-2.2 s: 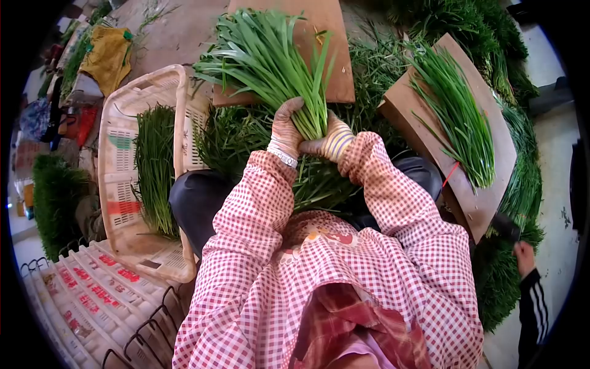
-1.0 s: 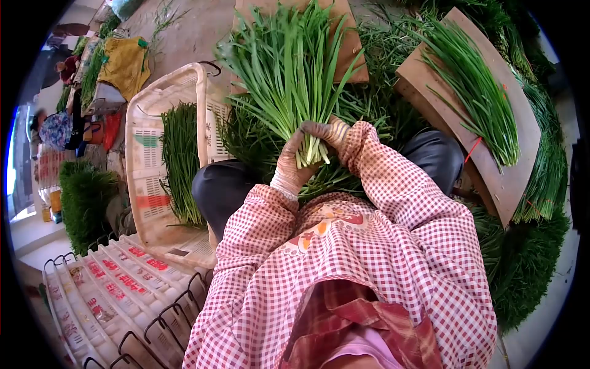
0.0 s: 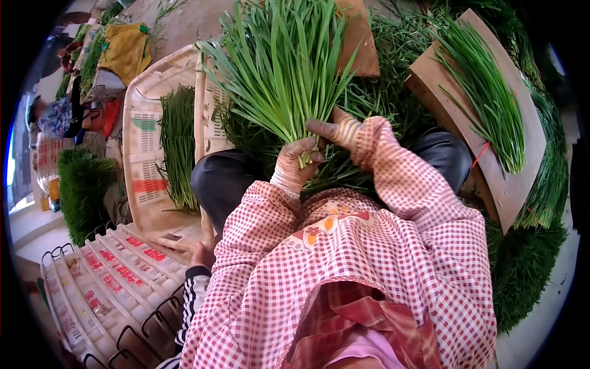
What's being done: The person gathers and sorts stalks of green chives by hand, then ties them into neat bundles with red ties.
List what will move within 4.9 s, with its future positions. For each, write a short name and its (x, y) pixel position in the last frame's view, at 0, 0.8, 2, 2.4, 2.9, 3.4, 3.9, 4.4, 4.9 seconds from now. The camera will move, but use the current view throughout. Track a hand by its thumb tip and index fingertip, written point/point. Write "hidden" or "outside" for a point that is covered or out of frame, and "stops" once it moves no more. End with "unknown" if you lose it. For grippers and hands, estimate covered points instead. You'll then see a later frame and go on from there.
bunch of green chives: (286, 81) (293, 70) (315, 33) (303, 37) (291, 42) (325, 44) (323, 72) (325, 91) (337, 109)
left hand: (308, 140)/(313, 133) (323, 144)/(323, 125) (347, 125)/(333, 93) (341, 121)/(339, 98) (302, 92)/(304, 93) (356, 141)/(318, 102) (348, 144)/(343, 114) (351, 170)/(363, 134) (350, 154)/(370, 123)
right hand: (308, 120)/(310, 101) (337, 43)/(340, 41) (349, 59)/(343, 53) (339, 61)/(334, 51) (299, 97)/(311, 85) (323, 98)/(317, 100) (354, 133)/(331, 134) (382, 202)/(347, 192) (395, 202)/(385, 161)

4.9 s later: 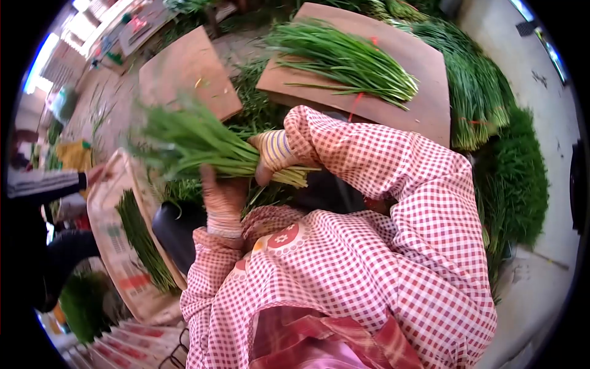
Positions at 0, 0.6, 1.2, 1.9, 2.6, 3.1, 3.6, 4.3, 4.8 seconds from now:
bunch of green chives: (210, 148) (315, 40) (318, 48) (304, 52) (319, 48) stops
bunch of green chives: hidden hidden hidden hidden hidden (146, 254) (158, 247) (162, 241) (153, 245)
left hand: (201, 166)/(221, 142) (198, 16)/(211, 16) (366, 83)/(387, 49) (369, 84)/(377, 55) (179, 258)/(167, 247) (175, 274)/(159, 280) (176, 274)/(157, 278) (180, 269)/(176, 276) (174, 272)/(165, 278)
right hand: (264, 184)/(252, 162) (391, 69)/(383, 46) (390, 87)/(389, 59) (384, 97)/(388, 53) (332, 19)/outside (143, 228)/(138, 224) stops

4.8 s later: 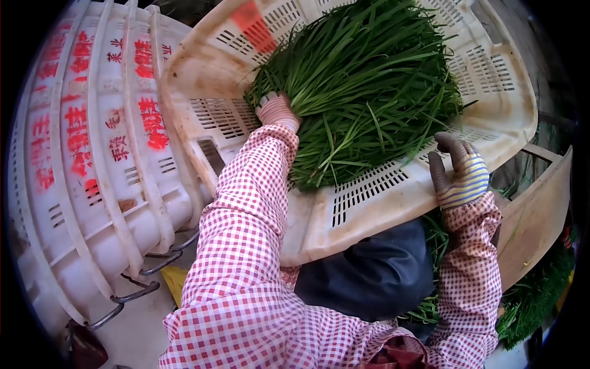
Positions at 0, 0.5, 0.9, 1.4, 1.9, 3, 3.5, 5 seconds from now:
bunch of green chives: (343, 74) (345, 70) (353, 64) (353, 68) (352, 64) (397, 80) (520, 132) outside
left hand: (297, 122)/(279, 95) (280, 103)/(268, 59) (286, 100)/(274, 87) (298, 107)/(292, 93) (306, 108)/(297, 96) (380, 191)/(371, 138) (342, 188)/(354, 145) outside
right hand: (435, 156)/(442, 136) (437, 159)/(443, 138) (337, 133)/(344, 126) (329, 152)/(329, 128) (318, 125)/(330, 113) (358, 117)/(373, 118) (501, 236)/(488, 214) unknown

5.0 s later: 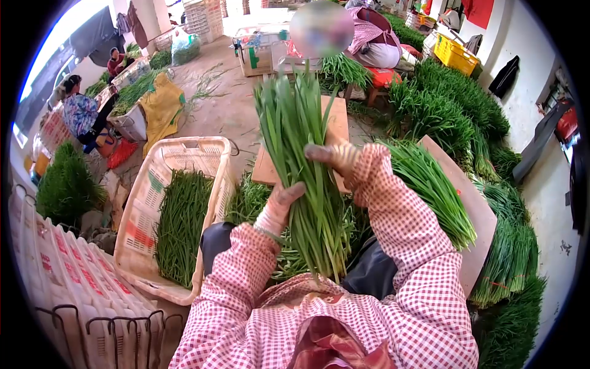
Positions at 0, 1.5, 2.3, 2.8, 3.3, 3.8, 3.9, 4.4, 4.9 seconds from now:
bunch of green chives: (306, 171) (317, 243) (274, 214) (284, 254) (286, 250) (288, 255) (290, 255) (295, 252) (297, 257)
left hand: (301, 184)/(311, 171) (270, 177)/(312, 176) (264, 258)/(272, 245) (282, 300)/(282, 283) (288, 295)/(284, 280) (289, 296)/(288, 284) (282, 283)/(284, 281) (270, 272)/(279, 275) (273, 274)/(285, 273)
right hand: (304, 154)/(302, 117) (307, 200)/(301, 186) (343, 214)/(309, 207) (371, 182)/(373, 184) (302, 239)/(301, 222) (323, 203)/(319, 198) (353, 165)/(351, 162) (311, 237)/(310, 233) (345, 165)/(344, 160)

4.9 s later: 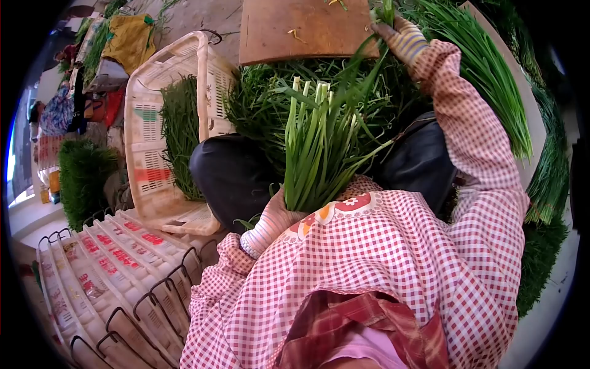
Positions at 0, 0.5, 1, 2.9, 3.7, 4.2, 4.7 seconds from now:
bunch of green chives: (318, 152) (318, 154) (314, 155) (299, 160) (276, 159) (279, 160) (281, 158)
left hand: (291, 180)/(306, 176) (293, 188)/(304, 180) (311, 217)/(310, 190) (308, 204)/(310, 193) (277, 234)/(285, 216) (284, 229)/(294, 207) (300, 217)/(300, 198)
right hand: (366, 20)/(364, 14) (329, 87)/(327, 82) (303, 85)/(298, 71) (315, 91)/(315, 89) (371, 95)/(364, 90) (381, 55)/(378, 57) (333, 131)/(330, 121)

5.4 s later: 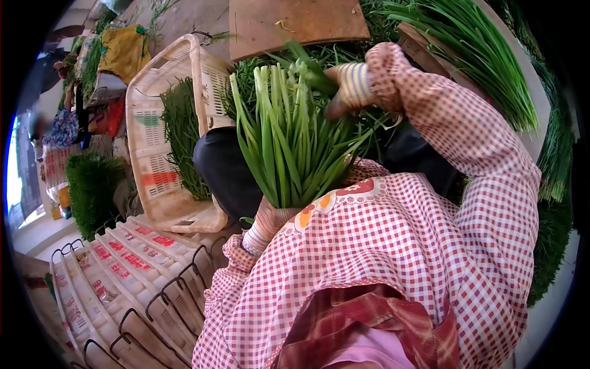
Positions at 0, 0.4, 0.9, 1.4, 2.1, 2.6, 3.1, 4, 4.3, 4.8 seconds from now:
bunch of green chives: (290, 146) (287, 148) (285, 145) (287, 154) (294, 153) (294, 151) (283, 162) (280, 155) (273, 154) (268, 151)
left hand: (314, 200)/(309, 186) (302, 205)/(305, 192) (294, 196)/(297, 179) (300, 206)/(299, 193) (296, 213)/(298, 200) (286, 209)/(298, 195) (292, 219)/(293, 201) (297, 209)/(295, 190) (294, 224)/(290, 203) (293, 221)/(284, 191)
right hand: (319, 122)/(314, 99) (305, 114)/(306, 101) (297, 119)/(290, 103) (326, 64)/(317, 58) (312, 75)/(312, 68) (323, 117)/(310, 114) (324, 80)/(318, 67) (295, 130)/(287, 122) (371, 22)/(369, 13) (369, 116)/(302, 74)

